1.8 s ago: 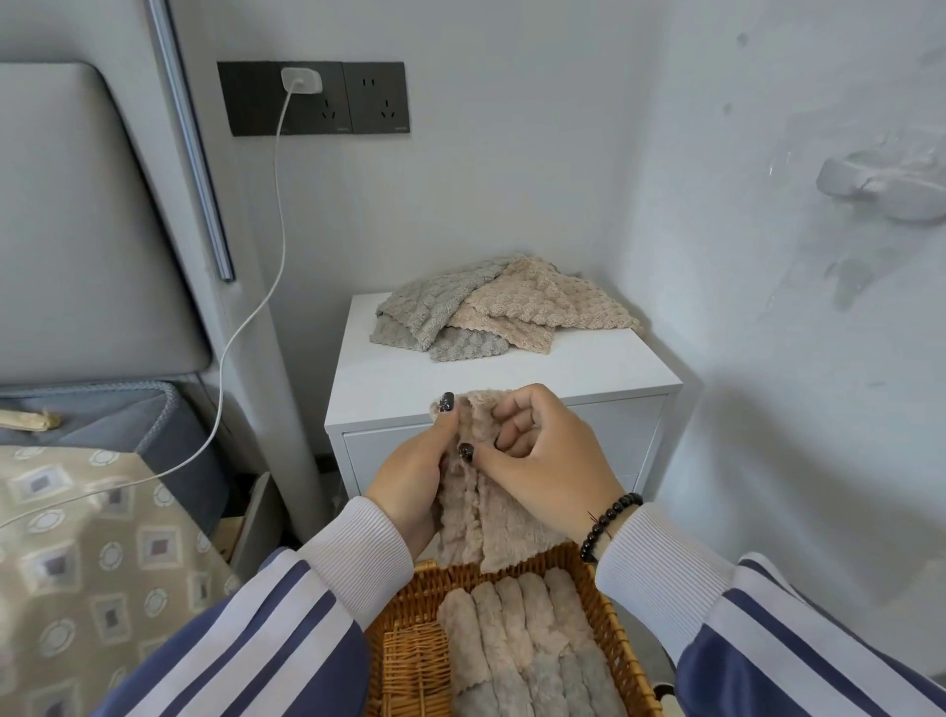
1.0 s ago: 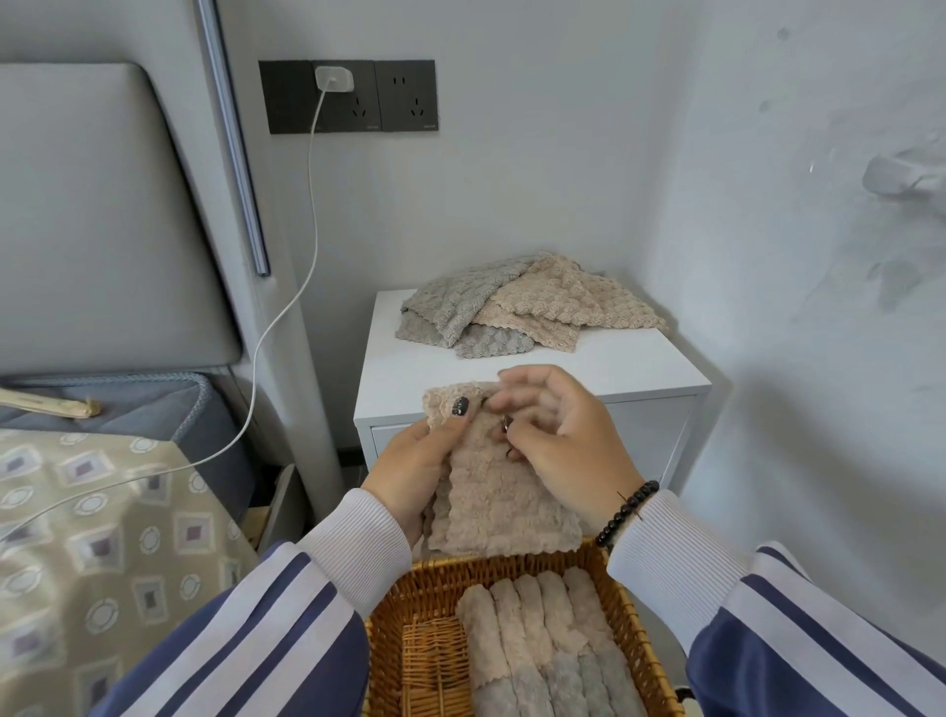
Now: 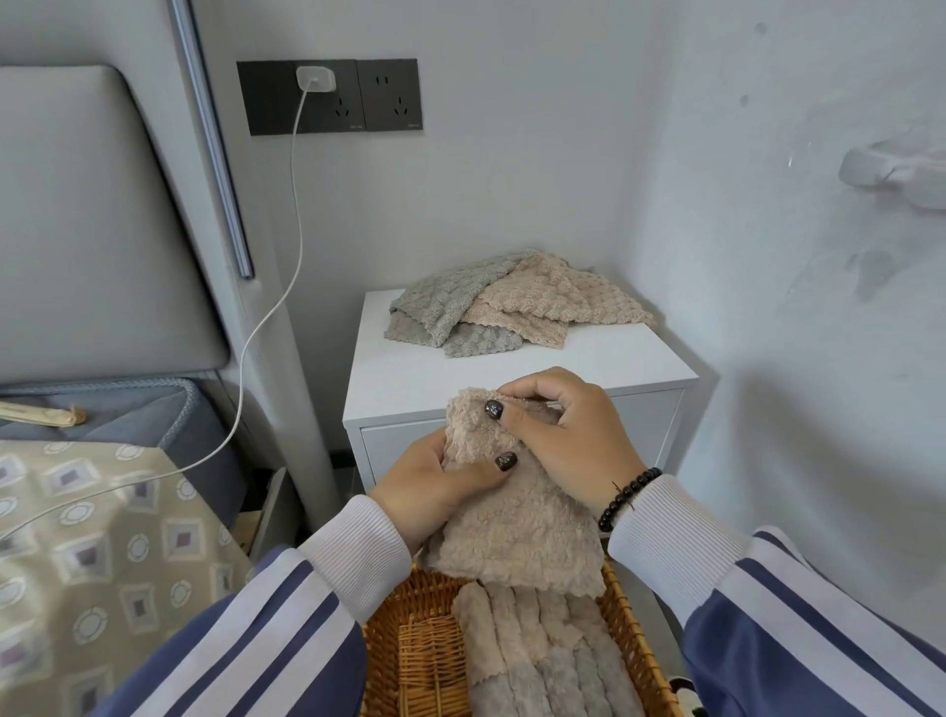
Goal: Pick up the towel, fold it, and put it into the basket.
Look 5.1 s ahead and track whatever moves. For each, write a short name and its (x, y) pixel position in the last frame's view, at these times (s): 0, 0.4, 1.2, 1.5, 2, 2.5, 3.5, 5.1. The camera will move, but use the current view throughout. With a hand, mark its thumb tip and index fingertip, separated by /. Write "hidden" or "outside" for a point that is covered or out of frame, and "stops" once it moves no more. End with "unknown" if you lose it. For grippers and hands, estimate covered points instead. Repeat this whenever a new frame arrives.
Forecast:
beige textured towel: (513, 503) (496, 452) (528, 500) (531, 456) (577, 456) (601, 468) (467, 561) (431, 633)
left hand: (511, 461)/(511, 440) (460, 423)/(469, 406) (503, 471)/(509, 453) (479, 436)/(493, 416) (526, 449)/(522, 423) (506, 509)/(520, 441) (445, 596)/(442, 510) (409, 609)/(419, 627)
right hand: (493, 403)/(493, 395) (500, 407)/(515, 412) (550, 478)/(552, 451) (598, 418)/(560, 412) (604, 456)/(579, 442) (671, 488)/(610, 438) (495, 599)/(474, 525) (427, 680)/(422, 668)

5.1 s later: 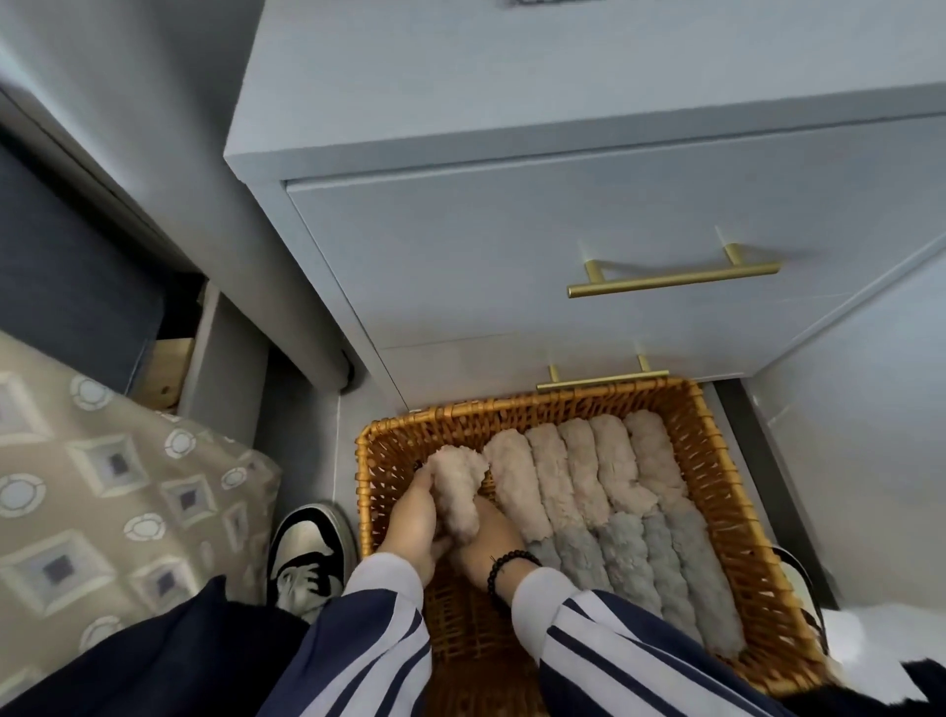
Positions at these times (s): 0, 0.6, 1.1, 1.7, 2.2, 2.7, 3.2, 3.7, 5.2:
beige textured towel: (457, 488) (487, 491) (488, 501) (511, 484) (495, 481) (507, 514) (497, 515) stops
gray textured towel: outside outside outside outside outside outside outside outside (655, 47)
left hand: (428, 466)/(442, 480) (470, 446)/(484, 462) (498, 452)/(475, 461) (511, 453)/(516, 468) (502, 464)/(476, 456) (512, 454)/(512, 468) (595, 354)/(590, 368) outside outside
right hand: (454, 538)/(447, 521) (490, 531)/(494, 507) (501, 529)/(523, 489) (518, 521)/(533, 491) (505, 526)/(532, 491) (573, 474)/(570, 451) (723, 375)/(703, 332) outside unknown

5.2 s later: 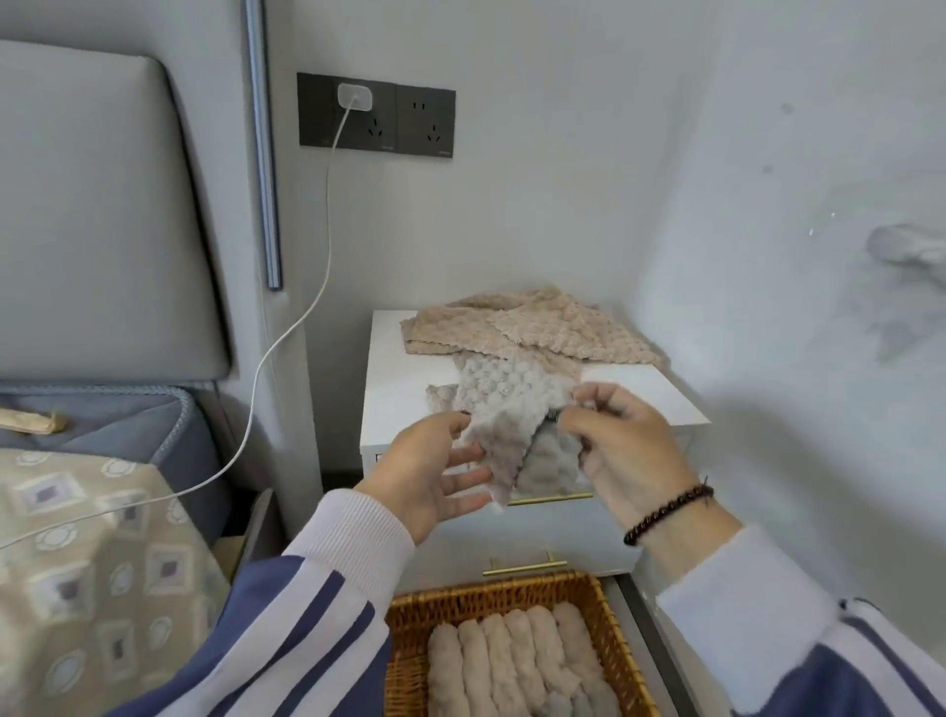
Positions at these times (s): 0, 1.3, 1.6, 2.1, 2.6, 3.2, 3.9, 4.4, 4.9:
gray textured towel: (513, 424) (579, 562) (563, 453) (476, 514) (500, 483) (542, 559) (564, 487) (530, 448) (507, 434)
left hand: (470, 420)/(474, 420) (560, 506)/(556, 487) (509, 445)/(528, 440) (420, 390)/(473, 401) (460, 439)/(481, 435) (471, 510)/(492, 490) (447, 431)/(467, 417) (435, 385)/(431, 396) (430, 376)/(425, 402)
right hand: (546, 421)/(561, 397) (683, 401)/(657, 399) (687, 381)/(663, 384) (528, 468)/(502, 498) (591, 469)/(564, 452) (643, 532)/(623, 513) (714, 449)/(708, 435) (664, 402)/(664, 406) (603, 386)/(612, 383)

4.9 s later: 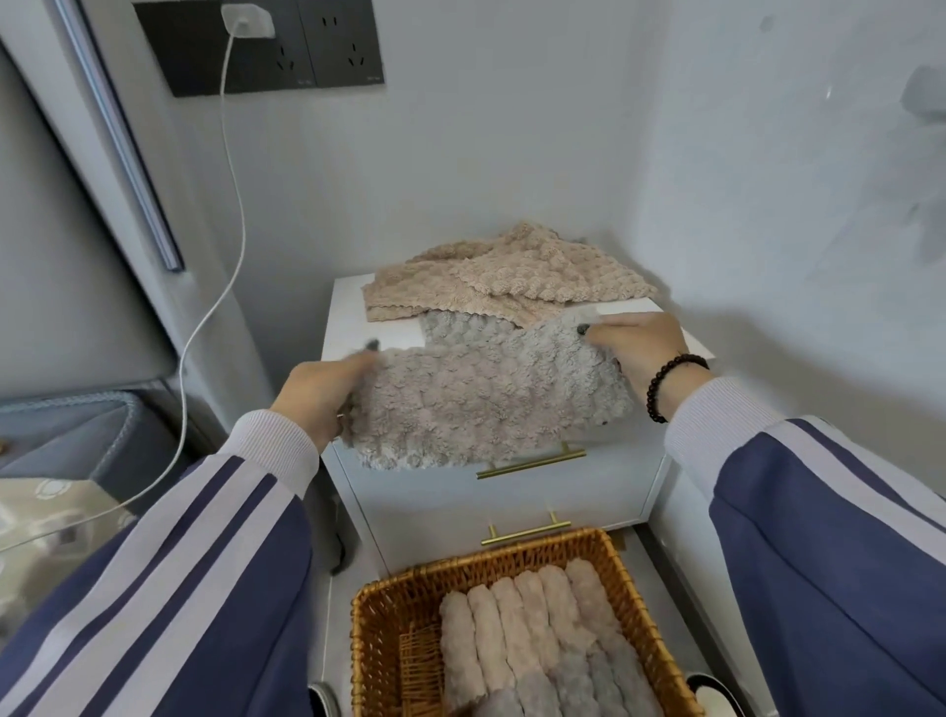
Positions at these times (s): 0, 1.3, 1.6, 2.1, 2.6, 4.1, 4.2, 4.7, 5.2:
gray textured towel: (485, 396) (467, 364) (463, 363) (457, 370) (462, 363) (482, 379) (487, 372) (523, 502) (486, 482)
left hand: (376, 347)/(377, 376) (352, 342)/(361, 351) (350, 334)/(354, 345) (344, 340)/(338, 344) (435, 331)/(440, 319) (387, 373)/(368, 373) (378, 369)/(368, 356) (363, 446)/(382, 444) (411, 410)/(439, 419)
right hand: (579, 330)/(589, 324) (572, 317)/(572, 317) (573, 319)/(573, 319) (573, 332)/(577, 325) (492, 327)/(469, 298) (591, 323)/(603, 298) (612, 318)/(623, 291) (695, 371)/(696, 362) (564, 361)/(571, 349)

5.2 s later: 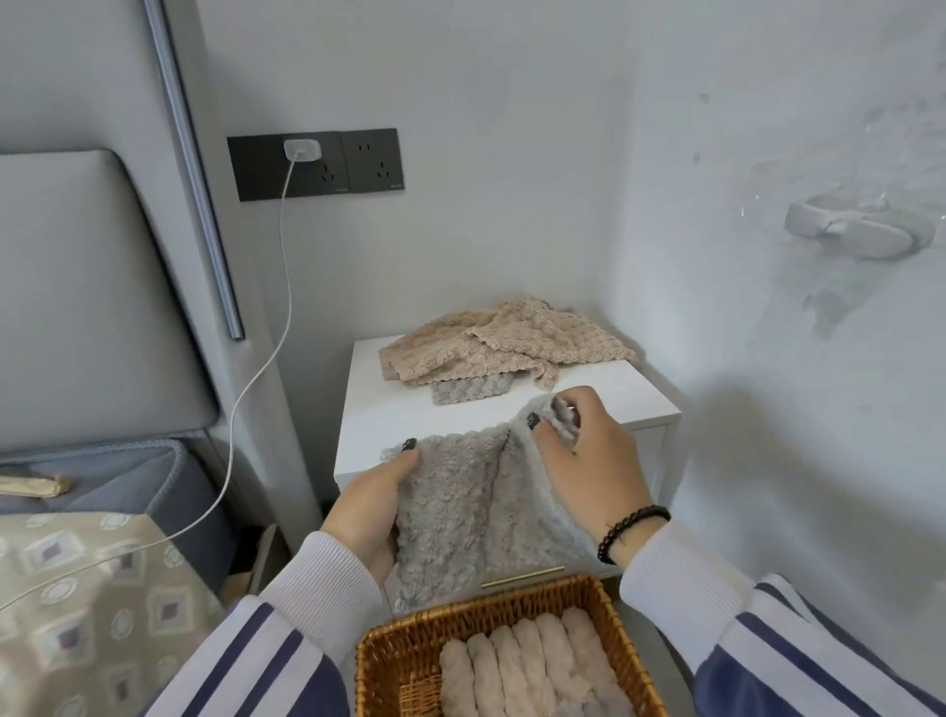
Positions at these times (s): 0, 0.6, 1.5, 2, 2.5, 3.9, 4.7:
gray textured towel: (480, 510) (459, 524) (480, 498) (506, 498) (518, 563) (477, 524) (478, 564)
left hand: (422, 451)/(443, 459) (428, 448)/(466, 461) (446, 446)/(467, 448) (450, 439)/(455, 435) (499, 483)/(505, 485) (431, 546)/(439, 490) (437, 559)/(424, 548)
right hand: (540, 413)/(547, 404) (465, 475)/(462, 442) (499, 460)/(528, 397) (511, 466)/(522, 451) (486, 525)/(502, 500) (497, 514)/(492, 482) (498, 547)/(533, 547)

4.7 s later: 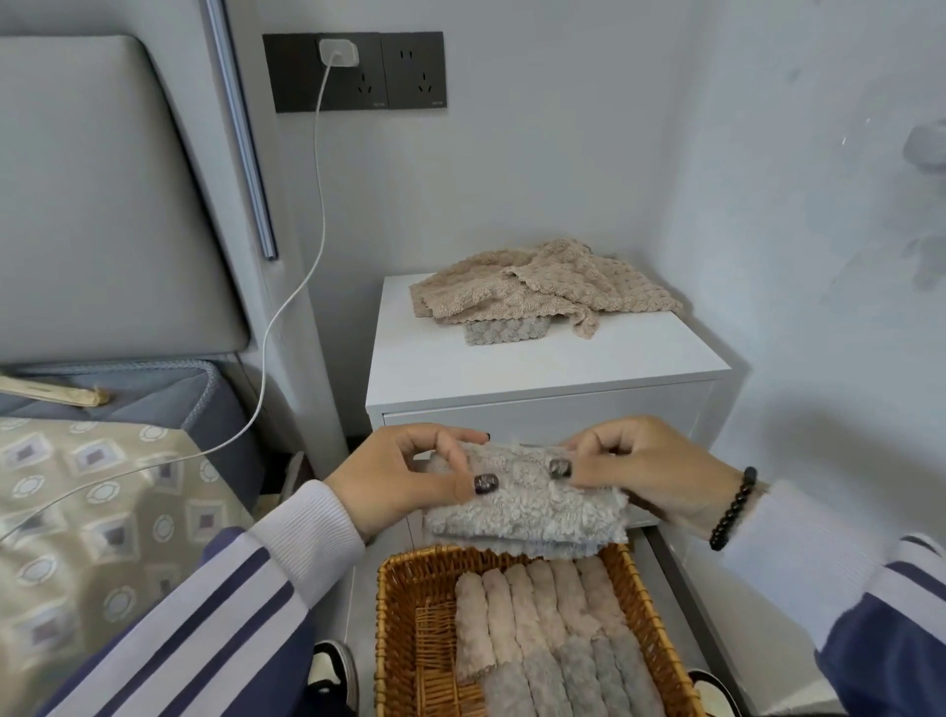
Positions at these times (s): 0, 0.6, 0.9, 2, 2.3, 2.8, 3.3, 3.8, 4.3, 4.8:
gray textured towel: (525, 500) (519, 591) (500, 623) outside outside outside (483, 710) (491, 714) (485, 713) outside
left hand: (484, 491)/(469, 479) (500, 569)/(494, 491) (463, 579)/(455, 558) (470, 682)/(472, 681) (480, 690)/(477, 688) (460, 615)/(454, 604) (484, 635)/(465, 589) (494, 653)/(457, 583) (489, 609)/(463, 587) (470, 608)/(472, 623)
right hand: (546, 485)/(581, 488) (507, 604)/(493, 557) (498, 618)/(499, 593) outside outside/(483, 715) outside outside/(440, 713) outside outside (514, 660)/(497, 658)

